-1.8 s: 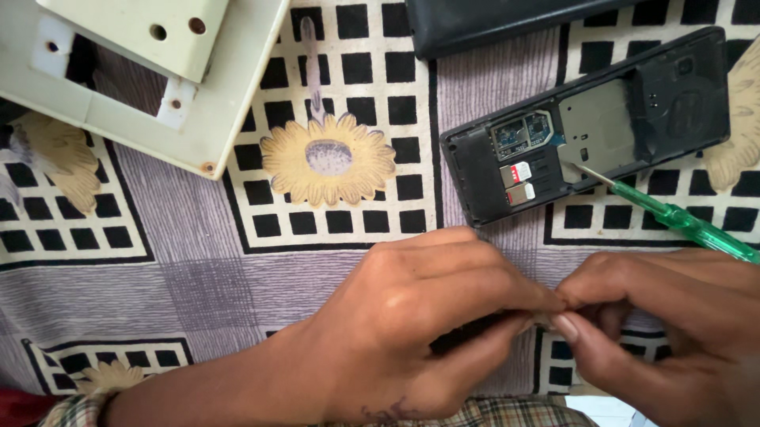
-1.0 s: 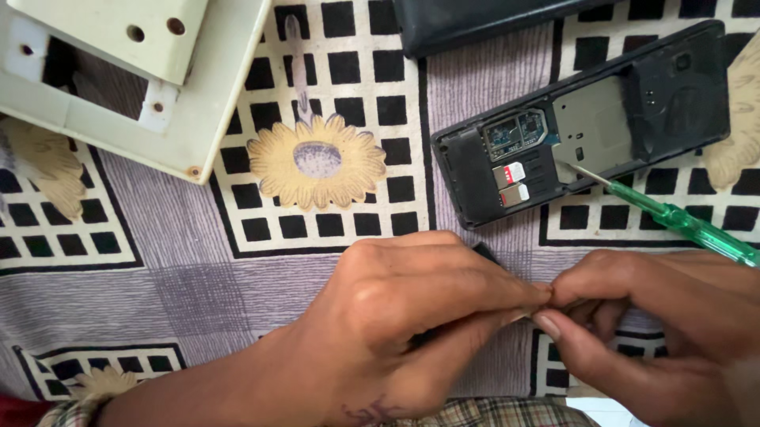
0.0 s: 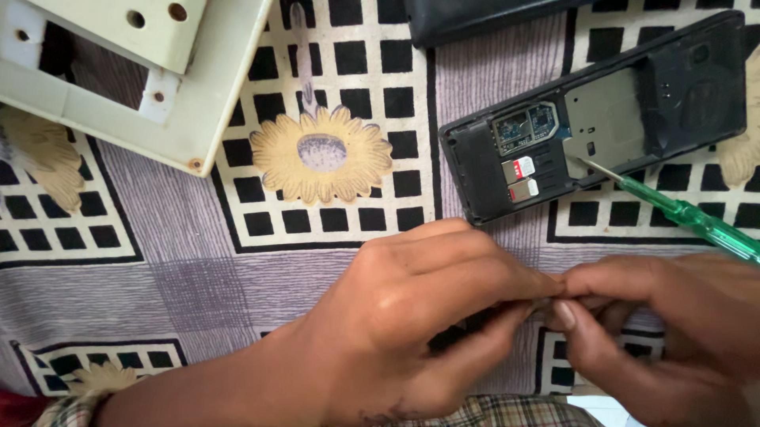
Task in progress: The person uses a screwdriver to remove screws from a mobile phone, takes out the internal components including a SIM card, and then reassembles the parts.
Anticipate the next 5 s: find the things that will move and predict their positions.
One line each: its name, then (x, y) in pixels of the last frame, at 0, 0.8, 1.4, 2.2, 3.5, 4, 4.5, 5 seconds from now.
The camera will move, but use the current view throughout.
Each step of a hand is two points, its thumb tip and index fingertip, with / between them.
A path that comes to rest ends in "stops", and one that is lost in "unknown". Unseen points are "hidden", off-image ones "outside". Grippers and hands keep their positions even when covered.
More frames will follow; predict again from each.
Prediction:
left hand: (513, 327)/(542, 286) (517, 315)/(546, 280) (519, 312)/(536, 281) (498, 311)/(529, 274) (507, 305)/(538, 277) (504, 317)/(517, 300) (497, 310)/(538, 283) (494, 313)/(539, 279)
right hand: (563, 312)/(567, 280) (554, 307)/(571, 267) (566, 310)/(566, 273) (567, 308)/(567, 270) (563, 302)/(564, 272) (562, 307)/(568, 271) (558, 300)/(575, 262) (561, 300)/(573, 263)

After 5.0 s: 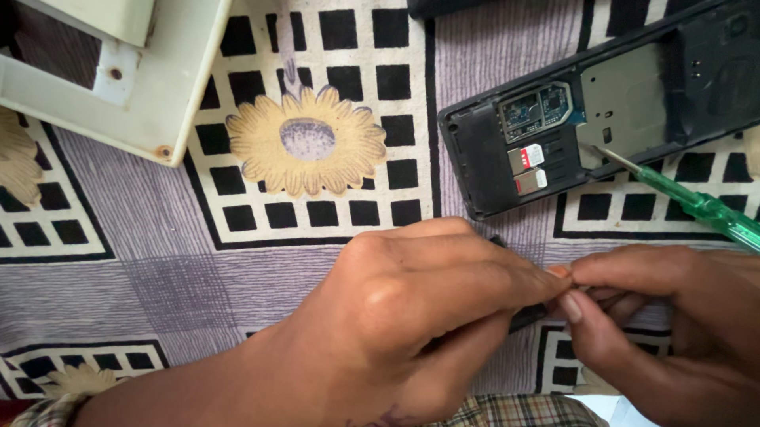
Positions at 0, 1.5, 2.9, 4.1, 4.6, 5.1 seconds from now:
small metal shield plate: hidden hidden (562, 301) (578, 292) (569, 297) (560, 293)
left hand: (498, 316)/(548, 280) (509, 320)/(529, 303) (499, 317)/(554, 285) (501, 314)/(547, 282) (497, 316)/(540, 289) (511, 317)/(560, 276)
right hand: (565, 298)/(578, 259) (564, 294)/(572, 259) (574, 295)/(577, 271) (564, 299)/(565, 264) (582, 311)/(575, 269) (587, 303)/(580, 265)

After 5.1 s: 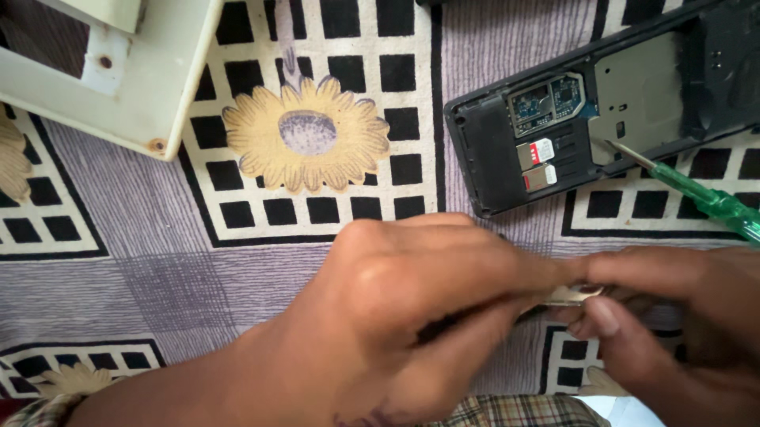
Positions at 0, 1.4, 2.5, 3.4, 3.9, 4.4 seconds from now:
small metal shield plate: (572, 294) (544, 286) (542, 271) (517, 314) (483, 239) (500, 216)
green-handled screwdriver: (709, 200) (709, 200) (709, 200) (709, 200) (748, 204) outside
left hand: (526, 319)/(579, 277) (532, 313)/(557, 284) (548, 346)/(592, 264) (518, 376)/(580, 314) (463, 244)/(495, 169) (449, 218)/(489, 197)
right hand: (597, 304)/(590, 264) (556, 305)/(562, 290) (593, 288)/(579, 278) (552, 351)/(550, 323) (682, 195)/(746, 170) (686, 229)/(740, 204)

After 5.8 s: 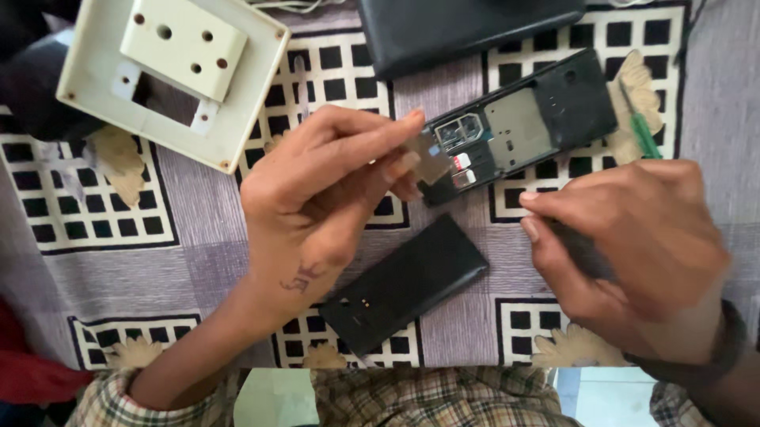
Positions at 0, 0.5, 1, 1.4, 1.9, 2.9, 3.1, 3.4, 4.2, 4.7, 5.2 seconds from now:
small metal shield plate: (429, 158) (446, 165) (464, 173) (464, 173) (470, 174) (471, 168) (506, 146) (517, 129) (479, 142) (471, 141) (467, 141)
left hand: (390, 164)/(409, 125) (425, 169)/(437, 143) (426, 130)/(461, 132) (444, 130)/(455, 83) (365, 52)/(366, 24) (361, 61)/outside (364, 63)/outside (365, 59)/outside (368, 67)/outside (366, 69)/outside (369, 75)/outside
right hand: (531, 223)/(538, 206) (531, 232)/(535, 214) (527, 232)/(530, 211) (536, 213)/(544, 203) (489, 178)/(463, 131) (492, 195)/(472, 160) (515, 146)/(508, 120) (543, 132)/(530, 116) (507, 148)/(496, 111) (483, 177)/(488, 132) (518, 166)/(473, 137)

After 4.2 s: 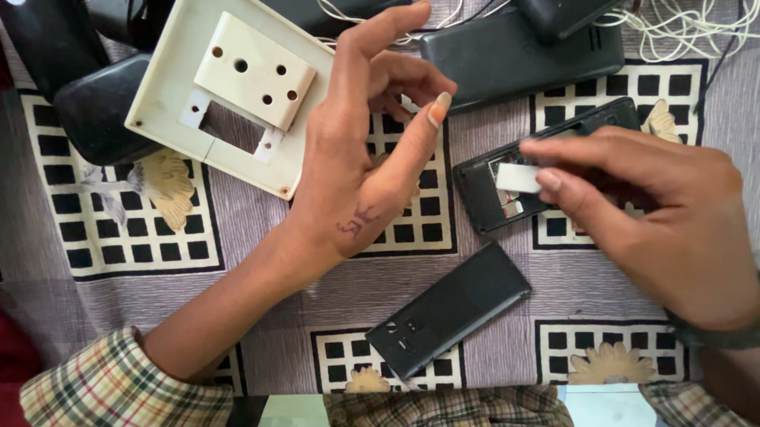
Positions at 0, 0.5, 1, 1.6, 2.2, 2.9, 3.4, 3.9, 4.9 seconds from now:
small metal shield plate: (518, 178) (512, 177) (508, 177) (510, 178) (504, 176) (504, 172) (504, 167) (502, 167) (499, 164)
black mobile phone with open back: (546, 165) (546, 165) (546, 165) (546, 165) (546, 165) (546, 165) (546, 165) (546, 165) (530, 164)
left hand: (434, 108)/(406, 22) (432, 110)/(407, 31) (435, 115)/(425, 47) (448, 143)/(458, 116) (448, 143)/(457, 117) (458, 160)/(464, 119) (457, 154)/(461, 125) (456, 155)/(461, 126) (472, 200)/(467, 188)
right hand: (548, 184)/(534, 151) (525, 211)/(531, 169) (558, 200)/(518, 173) (534, 198)/(531, 158) (532, 187)/(520, 155) (518, 200)/(519, 144) (530, 179)/(531, 152) (528, 179)/(533, 156) (549, 169)/(529, 150)

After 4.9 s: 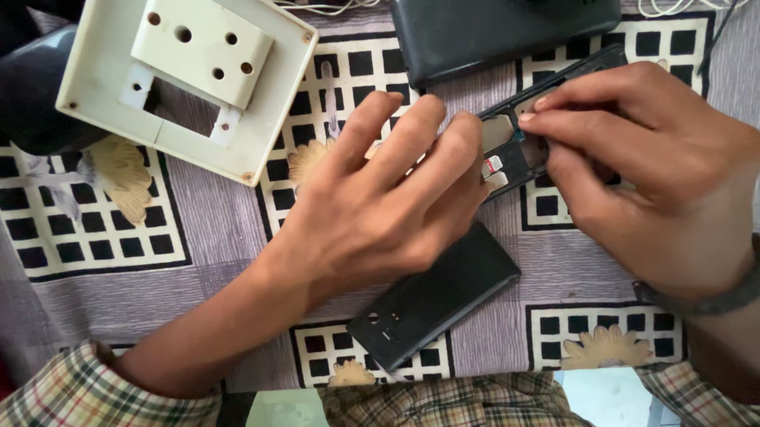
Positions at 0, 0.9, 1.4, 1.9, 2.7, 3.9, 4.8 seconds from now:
small metal shield plate: (496, 132) (496, 129) (494, 129) (499, 115) hidden hidden hidden
black mobile phone with open back: (531, 130) (529, 128) (529, 128) (526, 124) (541, 121) (534, 158) (525, 173)
left hand: (465, 175)/(460, 161) (470, 181)/(488, 130) (475, 191)/(478, 148) (461, 186)/(483, 141) (473, 193)/(492, 139) (481, 195)/(503, 141) (467, 203)/(509, 147)
right hand: (554, 136)/(532, 114) (549, 143)/(518, 125) (561, 140)/(522, 118) (554, 152)/(510, 123) (535, 145)/(521, 136) (531, 162)/(539, 134) (548, 170)/(538, 158)

